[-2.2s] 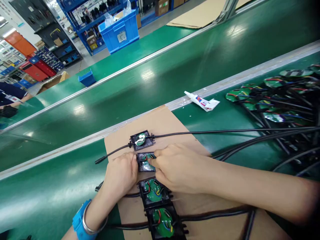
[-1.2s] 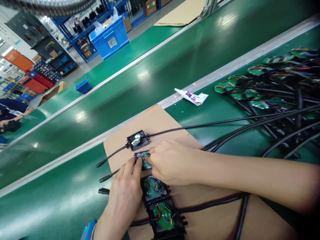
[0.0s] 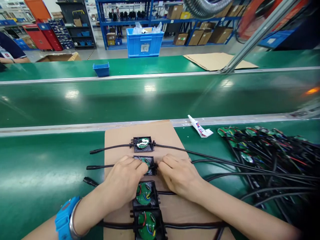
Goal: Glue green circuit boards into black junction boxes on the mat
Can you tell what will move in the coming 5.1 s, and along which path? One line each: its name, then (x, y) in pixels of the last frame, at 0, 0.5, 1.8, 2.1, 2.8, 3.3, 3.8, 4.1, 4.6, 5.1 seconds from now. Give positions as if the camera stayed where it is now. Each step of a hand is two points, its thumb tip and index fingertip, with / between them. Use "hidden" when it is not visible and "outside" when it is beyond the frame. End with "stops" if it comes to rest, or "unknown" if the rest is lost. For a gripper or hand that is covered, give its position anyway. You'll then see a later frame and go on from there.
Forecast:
left hand: (136, 174)/(142, 177) (138, 176)/(150, 171) (128, 143)/(130, 145) (130, 143)/(129, 147) (130, 143)/(134, 143) (128, 147)/(129, 148) (128, 152)/(137, 144) (142, 151)/(145, 152) (140, 150)/(148, 145) (139, 151)/(149, 145)
right hand: (164, 166)/(164, 174) (161, 168)/(161, 174) (162, 146)/(161, 150) (155, 143)/(155, 145) (151, 151)/(147, 153) (152, 151)/(150, 154) (160, 155)/(146, 138) (161, 150)/(157, 151) (157, 146)/(155, 148) (156, 145)/(153, 146)

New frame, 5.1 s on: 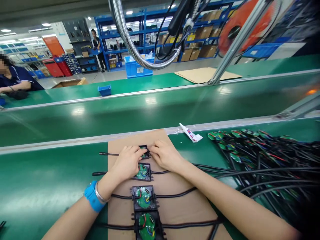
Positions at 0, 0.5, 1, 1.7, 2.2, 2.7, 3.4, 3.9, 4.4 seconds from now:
bunch of cabled junction boxes: hidden hidden hidden (134, 150) (117, 118) (54, 125) stops
left hand: (138, 157)/(146, 151) (135, 160)/(144, 151) outside/(111, 238) (117, 158)/(124, 148) (102, 122)/(101, 118) (39, 197)/(35, 180) outside outside outside
right hand: (152, 150)/(151, 152) (152, 153)/(148, 152) (191, 235)/(170, 212) (178, 168)/(173, 157) unknown

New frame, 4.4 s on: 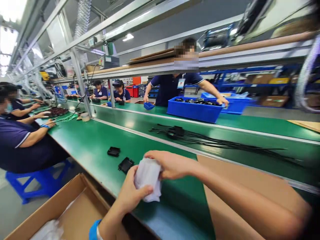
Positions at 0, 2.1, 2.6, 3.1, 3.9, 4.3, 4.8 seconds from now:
white wrapping sheet with box shells: (149, 179) hidden hidden (140, 169) (162, 188) (172, 180) (161, 177)
white wrapping sheet with box shells: hidden (49, 235) (40, 216) (87, 187) (138, 156) (140, 155) (133, 153)
left hand: (149, 188)/(141, 168) (49, 231)/(41, 230) (53, 219)/(45, 204) unknown

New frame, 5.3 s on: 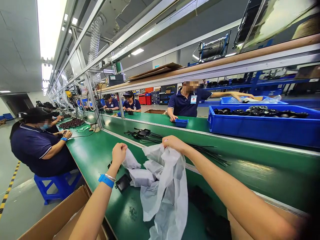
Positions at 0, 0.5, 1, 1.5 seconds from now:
white wrapping sheet with box shells: (167, 190) (148, 172) (160, 153) (170, 138)
white wrapping sheet with box shells: (138, 170) (131, 151) (143, 178) (143, 180)
left hand: (127, 145)/(126, 143) (132, 125)/(131, 123) unknown
right hand: (159, 145)/(159, 144) (159, 106)/(157, 111) unknown

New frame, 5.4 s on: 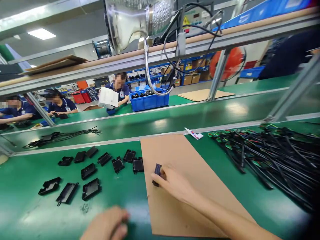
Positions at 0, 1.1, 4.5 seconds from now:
black junction box shell: (158, 175) (180, 202) (180, 202)
black junction box shell: (138, 165) (165, 172) (180, 183)
black junction box shell: (118, 165) (139, 161) (172, 171)
right hand: (158, 175)/(164, 182) (174, 177)/(174, 183) (200, 102)/(217, 114)

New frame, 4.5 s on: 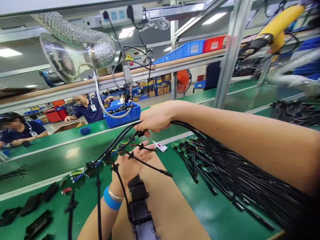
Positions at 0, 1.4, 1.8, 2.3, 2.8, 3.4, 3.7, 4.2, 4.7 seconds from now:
bundle of cabled green circuit boards: (107, 159) (116, 203) (137, 196) (127, 184) stops
green circuit board with cables: hidden hidden (136, 178) (131, 169) (129, 165) stops
green circuit board with cables: hidden hidden (140, 203) (140, 203) (140, 203) (140, 203) (140, 203) (139, 203) (132, 177)
left hand: (129, 144)/(146, 146) (104, 207)/(112, 193) (113, 219)/(123, 204) (120, 182)/(119, 187) (114, 169)/(116, 172) (116, 168)/(117, 170) (116, 170)/(117, 173) (125, 195)/(124, 197) (119, 181)/(121, 181)
right hand: (133, 130)/(150, 138) (192, 124)/(196, 128) (141, 190)/(137, 177) (140, 169)/(134, 168) (135, 168)/(135, 170) (137, 165)/(137, 165) (138, 166)/(136, 163) (137, 201)/(141, 195) (138, 176)/(136, 174)

